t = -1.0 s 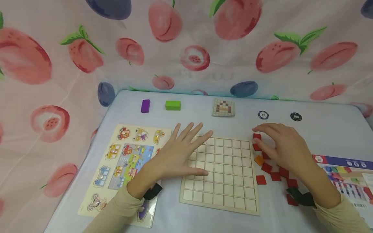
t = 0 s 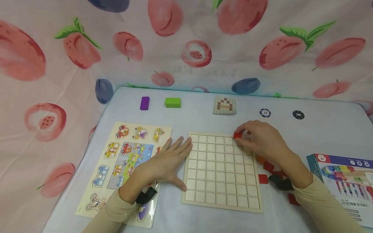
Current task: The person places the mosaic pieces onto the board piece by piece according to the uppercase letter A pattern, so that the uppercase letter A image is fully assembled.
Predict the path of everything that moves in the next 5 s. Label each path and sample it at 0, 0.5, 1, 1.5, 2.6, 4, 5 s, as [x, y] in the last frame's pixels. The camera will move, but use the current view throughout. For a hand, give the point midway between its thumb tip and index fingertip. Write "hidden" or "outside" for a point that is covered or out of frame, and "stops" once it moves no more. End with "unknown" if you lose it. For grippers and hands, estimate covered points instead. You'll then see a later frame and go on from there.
red square mosaic tile: [237, 135] [220, 140] stops
red square mosaic tile: [259, 146] [259, 146] [259, 146] [259, 146] [211, 148] stops
red square mosaic tile: [268, 154] [268, 154] [268, 154] [268, 154] [268, 154] [272, 154] [202, 155]
right hand: [237, 137] [220, 142] [249, 148] [260, 152] [212, 149] [268, 157] [202, 156]

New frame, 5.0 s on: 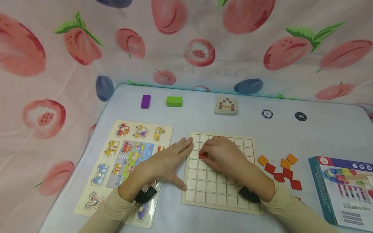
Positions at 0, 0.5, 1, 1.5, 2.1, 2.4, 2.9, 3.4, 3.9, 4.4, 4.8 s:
red square mosaic tile: [270, 168] [269, 168] [269, 167] [235, 166] [201, 164] stops
red square mosaic tile: [264, 180] [264, 180] [264, 180] [264, 180] [264, 180] [264, 181] [264, 181] [240, 171] [201, 174] stops
right hand: [203, 157] [237, 161] [269, 174] [236, 171] [204, 169] [221, 176] [263, 185] [240, 176] [202, 176] [216, 180] [270, 183]

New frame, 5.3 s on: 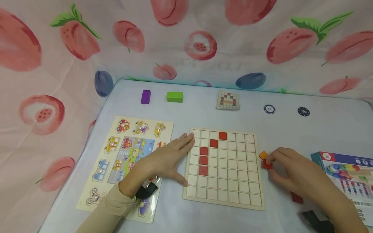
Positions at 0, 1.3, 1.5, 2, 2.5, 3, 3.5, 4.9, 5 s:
red square mosaic tile: [268, 164] [232, 145] stops
red square mosaic tile: hidden hidden hidden [293, 170] [273, 164] [241, 155] stops
red square mosaic tile: hidden hidden hidden hidden hidden hidden [299, 181] [249, 166] [249, 166]
right hand: [267, 169] [239, 152] [260, 158] [289, 175] [270, 168] [244, 160] [288, 186] [249, 170] [248, 170]

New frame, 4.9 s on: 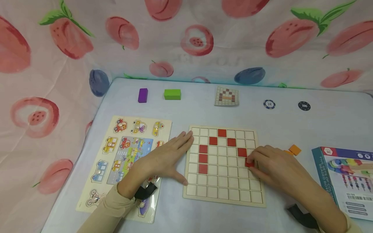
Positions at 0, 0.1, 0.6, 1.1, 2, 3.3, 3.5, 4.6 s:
red square mosaic tile: [249, 163] [249, 163] [242, 162] stops
red square mosaic tile: hidden hidden hidden hidden [279, 180] [244, 172] stops
orange square mosaic tile: [265, 152] [265, 152] [265, 152] [265, 152] [265, 152] [265, 153] [265, 151] [212, 159]
right hand: [249, 167] [249, 167] [242, 166] [275, 180] [276, 184] [265, 157] [266, 156] [215, 163]

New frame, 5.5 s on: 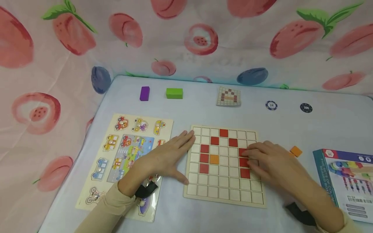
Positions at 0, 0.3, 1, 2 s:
orange square mosaic tile: [289, 157] [289, 157] [282, 154] [223, 159]
right hand: [246, 161] [281, 161] [276, 159] [225, 164]

